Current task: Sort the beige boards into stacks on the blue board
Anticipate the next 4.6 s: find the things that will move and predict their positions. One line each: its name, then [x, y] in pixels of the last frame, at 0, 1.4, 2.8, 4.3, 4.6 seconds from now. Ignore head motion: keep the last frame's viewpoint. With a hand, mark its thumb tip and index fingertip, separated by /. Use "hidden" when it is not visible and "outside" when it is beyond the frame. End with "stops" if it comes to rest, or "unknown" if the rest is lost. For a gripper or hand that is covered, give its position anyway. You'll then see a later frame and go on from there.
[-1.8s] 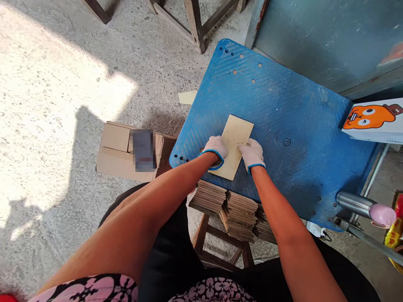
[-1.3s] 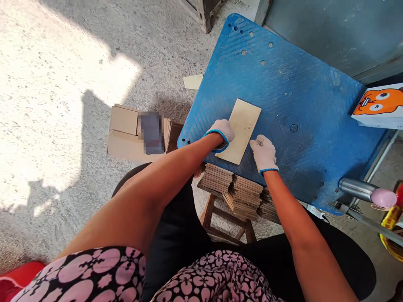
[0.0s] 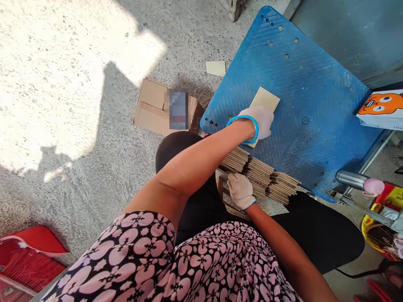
beige board with dark streaks: hidden [266, 154] [254, 117] [254, 117] [259, 119]
right hand: [229, 181]/[229, 181] [296, 153]/[295, 153] [352, 140]/[346, 152] [332, 141]/[333, 151] [333, 142]/[336, 153]

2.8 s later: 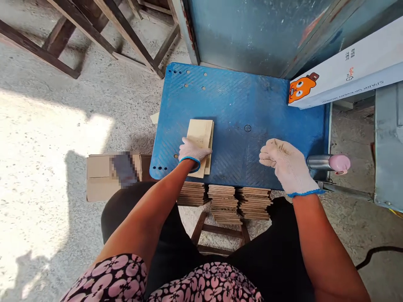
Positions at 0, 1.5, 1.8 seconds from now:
left hand: [211, 152]/[187, 142] [214, 152]/[187, 139] [206, 161]/[193, 149]
right hand: [263, 143]/[272, 153] [254, 148]/[263, 156] [253, 150]/[262, 158]

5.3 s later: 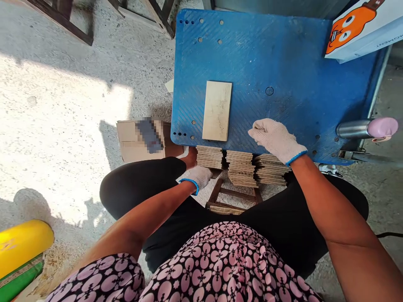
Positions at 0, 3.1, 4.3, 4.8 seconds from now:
left hand: [206, 178]/[210, 177] [209, 113]/[205, 110] unknown

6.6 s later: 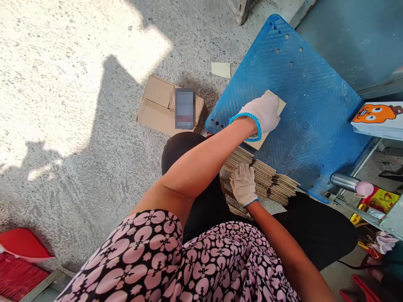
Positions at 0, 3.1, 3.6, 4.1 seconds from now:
beige board with dark speckles: hidden [258, 122] [263, 122] [270, 123]
left hand: [277, 119]/[275, 106] [260, 118]/[252, 113] unknown
right hand: [233, 180]/[235, 167] [269, 117]/[271, 114] [283, 118]/[282, 114] [259, 158]/[257, 153]

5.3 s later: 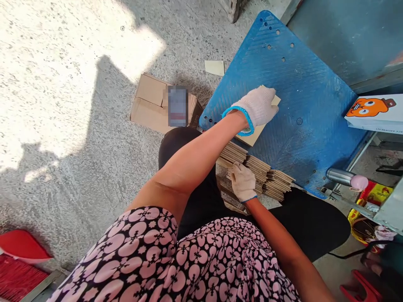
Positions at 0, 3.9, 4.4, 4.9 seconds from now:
right hand: [233, 173]/[234, 167] [251, 132]/[256, 134] [238, 165]/[238, 163] [235, 170]/[235, 160]

